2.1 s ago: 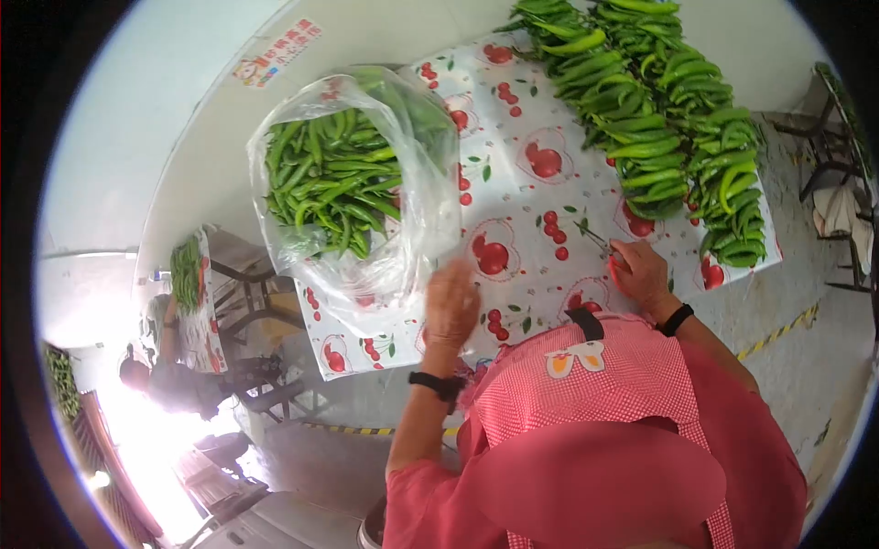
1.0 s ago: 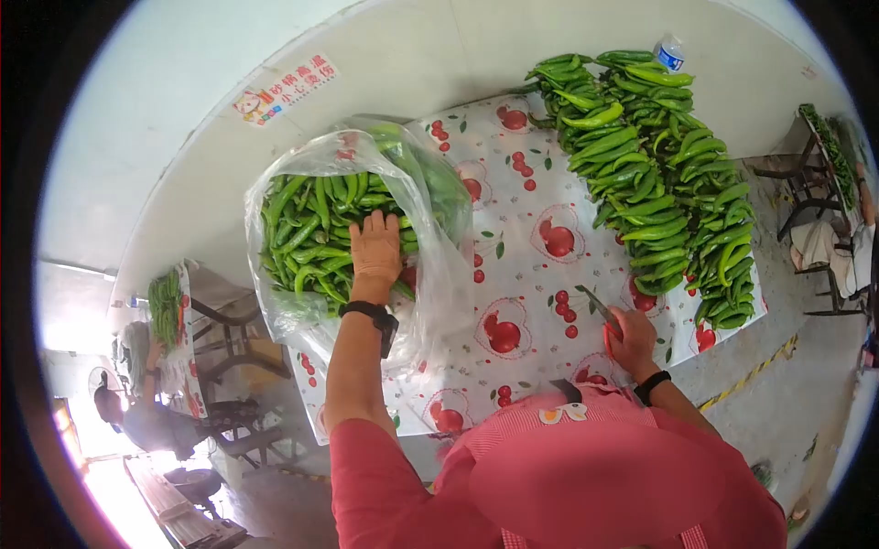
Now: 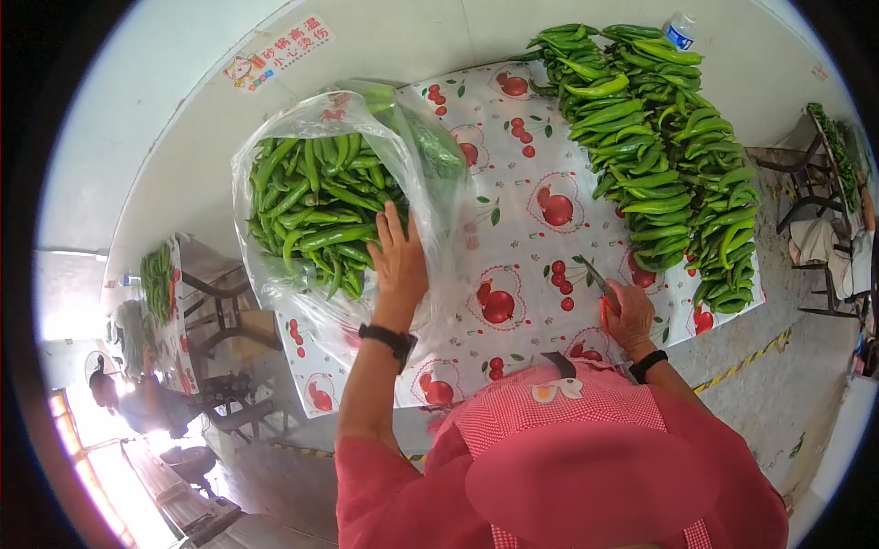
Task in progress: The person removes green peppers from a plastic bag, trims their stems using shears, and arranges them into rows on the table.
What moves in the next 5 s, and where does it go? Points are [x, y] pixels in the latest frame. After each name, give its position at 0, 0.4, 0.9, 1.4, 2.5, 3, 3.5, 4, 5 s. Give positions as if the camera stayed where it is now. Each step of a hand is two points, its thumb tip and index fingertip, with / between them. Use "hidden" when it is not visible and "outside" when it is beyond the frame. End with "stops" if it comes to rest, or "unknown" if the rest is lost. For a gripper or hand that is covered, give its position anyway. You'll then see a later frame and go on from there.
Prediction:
handful of green peppers: hidden hidden [395, 241] [399, 255] [540, 237] [558, 231] stops
dark green pepper: hidden hidden hidden hidden hidden [494, 272] [573, 308] [555, 357] [555, 357]
left hand: [407, 248]/[404, 209] [427, 255]/[412, 221] [433, 252]/[424, 225] [414, 257]/[382, 236] [556, 232]/[521, 211] [521, 268]/[494, 235] [573, 312]/[584, 271] [500, 315]/[502, 291] [385, 298]/[381, 284]

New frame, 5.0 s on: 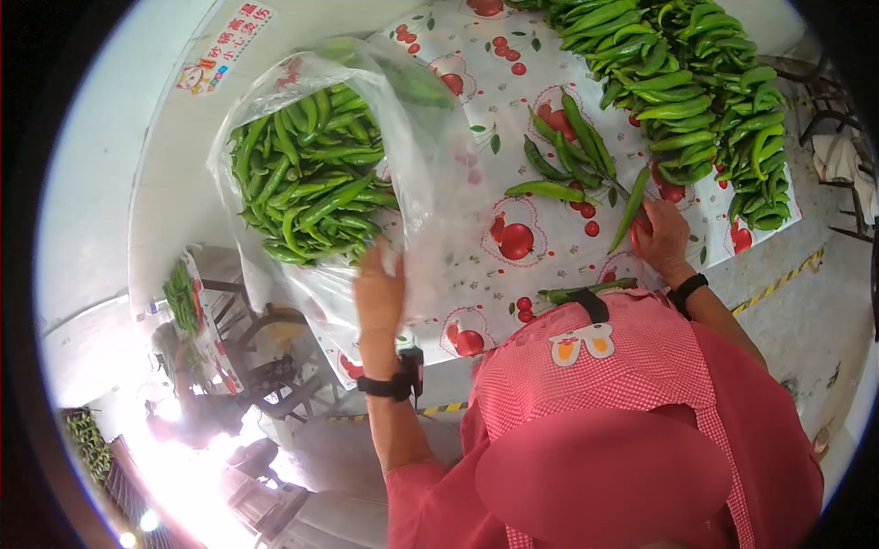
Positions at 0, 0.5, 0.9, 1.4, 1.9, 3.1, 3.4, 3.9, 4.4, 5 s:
small bunch of green peppers: hidden hidden hidden hidden hidden [374, 230] [367, 245] [456, 212] [546, 186] [544, 189]
left hand: [390, 255]/[383, 242] [388, 249]/[365, 247] [386, 232]/[347, 248] [401, 246]/[357, 248] [372, 243]/[345, 219] [405, 256]/[401, 234] [397, 255]/[375, 244] [490, 242]/[473, 213] [564, 242]/[561, 199] [415, 210]/[404, 197]

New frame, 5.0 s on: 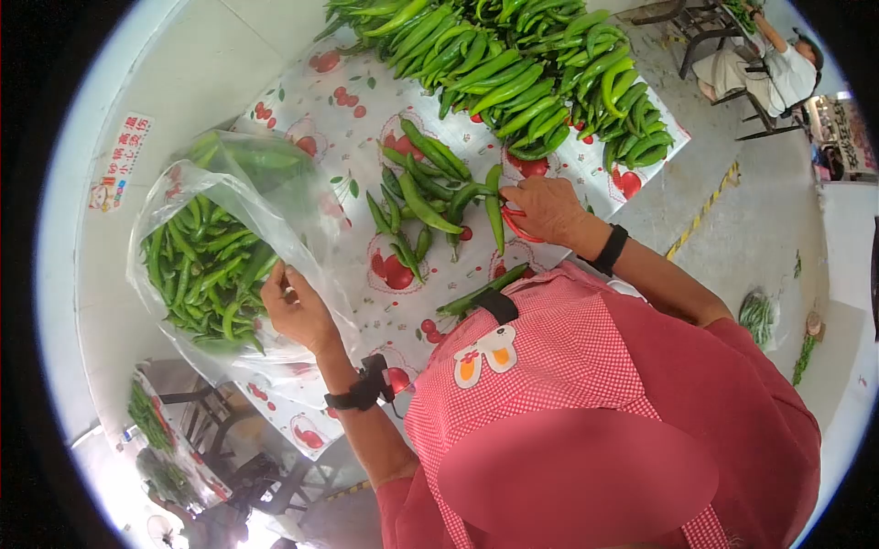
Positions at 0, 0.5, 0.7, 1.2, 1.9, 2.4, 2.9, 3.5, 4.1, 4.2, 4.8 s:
red-handled shears: [508, 209] [562, 221] [593, 228] [591, 226] [600, 226] [584, 218] [584, 238] [603, 230] [592, 229] stops
dark green pepper: [485, 290] [485, 290] [485, 290] [493, 271] [473, 211] [518, 218] [534, 240] [504, 213] [531, 244] stops
long green pepper: [494, 206] [494, 206] [494, 206] [494, 206] [494, 206] [494, 206] [494, 206] [494, 186] [542, 220] [543, 221] [541, 233]
left hand: [291, 271]/[280, 263] [409, 241]/[403, 224] [458, 238]/[455, 224] [473, 283]/[480, 266] [492, 239]/[483, 227] [519, 242]/[510, 228] [534, 254]/[530, 231] [496, 221]/[490, 192] [519, 255]/[533, 218] [521, 256]/[534, 219] [520, 260]/[532, 229]
right hand: [513, 213]/[508, 192] [565, 230]/[566, 213] [590, 237]/[592, 222] [594, 234]/[590, 219] [595, 233]/[592, 218] [582, 229]/[566, 219] [582, 248]/[577, 243] [601, 234]/[594, 235] [589, 241]/[577, 232] [590, 241]/[577, 231] [586, 246]/[580, 242]

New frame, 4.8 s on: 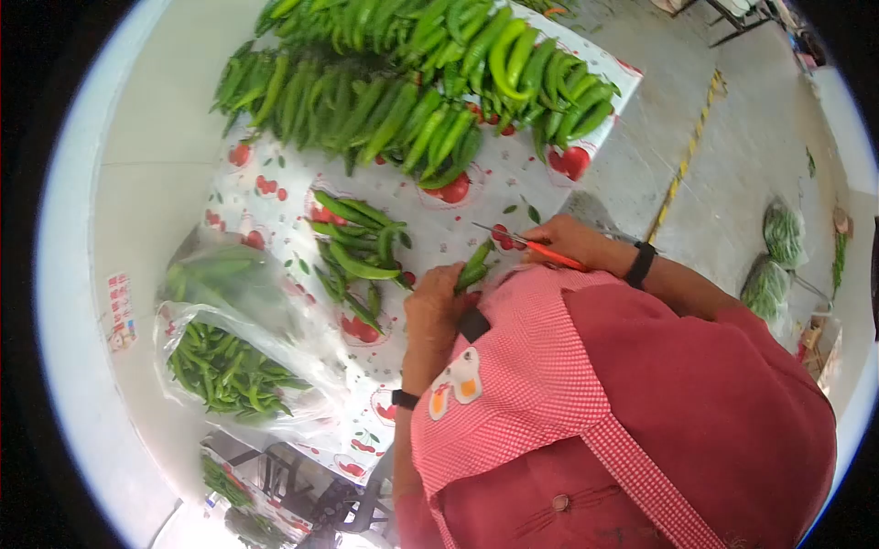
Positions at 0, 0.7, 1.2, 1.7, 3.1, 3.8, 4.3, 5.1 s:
red-handled shears: [527, 243] [522, 220] [521, 225] [524, 228] [517, 215] [510, 268] [513, 259] [519, 248]
dark green pepper: [471, 277] [250, 134] [261, 81] [258, 78] hidden hidden hidden hidden
long green pepper: [477, 259] [259, 119] [269, 71] [270, 80] hidden hidden hidden hidden
green pepper: hidden hidden hidden [332, 201] [325, 208] [454, 271] [465, 263] [363, 219]
left hand: [462, 294]/[462, 263] [258, 139]/[245, 122] [262, 88]/[254, 76] [253, 94]/[247, 73] [344, 207]/[333, 202] [467, 276]/[453, 258] [477, 266]/[464, 251] [371, 224]/[380, 208]
right hand: [523, 264]/[524, 254] [510, 235]/[516, 221] [512, 239]/[517, 224] [519, 238]/[518, 223] [513, 236]/[517, 216] [506, 291]/[496, 261] [505, 279]/[497, 254] [511, 263]/[508, 249]

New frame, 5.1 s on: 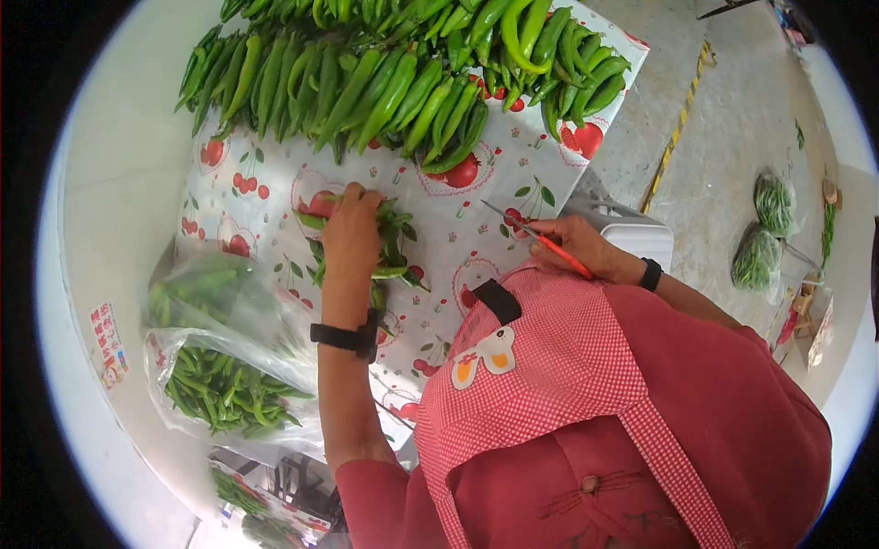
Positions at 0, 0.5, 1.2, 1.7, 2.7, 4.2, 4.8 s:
red-handled shears: [536, 235] [516, 239] [530, 235] [540, 228] stops
green pepper: [360, 213] [426, 245] [463, 256] [247, 90] [234, 57] hidden hidden
slender green pepper: [368, 203] [437, 224] [469, 237] [264, 68] [251, 48] hidden hidden
curved dark green pepper: [392, 238] [392, 238] [392, 238] [392, 238] [392, 238] [386, 240] [457, 231]
left hand: [370, 218]/[378, 198] [426, 247]/[420, 229] [469, 259]/[457, 234] [265, 82]/[248, 66] [250, 60]/[240, 48] [393, 248]/[369, 228] [453, 261]/[444, 231]
right hand: [530, 252]/[523, 235] [512, 259]/[492, 235] [519, 248]/[515, 239] [528, 241]/[525, 232] stops

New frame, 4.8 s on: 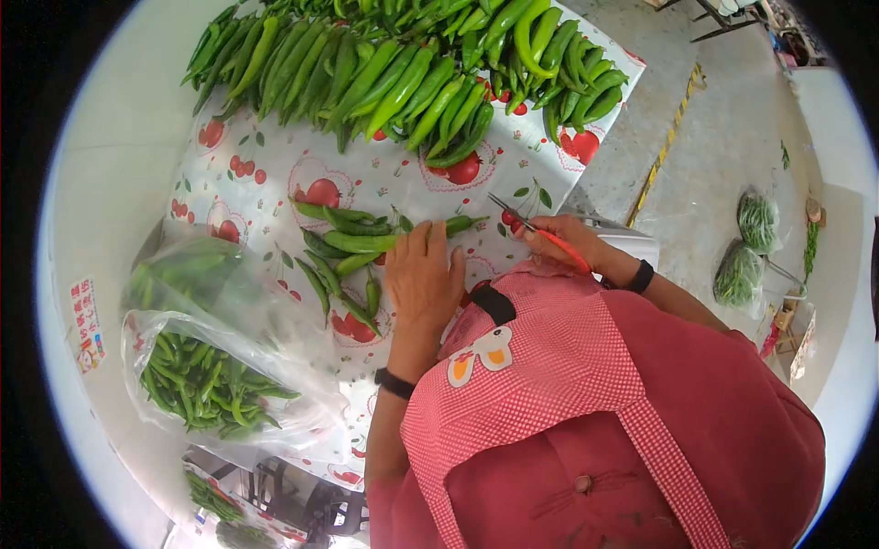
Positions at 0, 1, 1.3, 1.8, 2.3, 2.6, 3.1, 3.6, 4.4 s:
red-handled shears: [533, 228] [539, 239] [537, 233] [535, 233] [536, 224] [538, 224] [527, 231] [519, 238] [520, 242]
curved dark green pepper: [457, 225] [463, 232] [360, 80] [369, 59] [356, 73] hidden hidden hidden hidden
tapered green pepper: [327, 213] [327, 213] [327, 213] [327, 213] [327, 213] [327, 213] [328, 181] [439, 229] [450, 238]
left hand: [453, 255]/[446, 224] [466, 240]/[454, 212] [367, 103]/[353, 60] [370, 76]/[363, 41] [333, 231]/[326, 217] [337, 234]/[328, 230] [305, 167]/[297, 167] [449, 236]/[432, 221] [476, 243]/[457, 233]
right hand: [524, 238]/[521, 238] [527, 249]/[526, 244] [526, 243]/[524, 237] [527, 240]/[535, 243] [527, 234]/[531, 235] [526, 235]/[530, 239] [527, 250]/[522, 238] [513, 254]/[498, 241] [511, 259]/[512, 253]

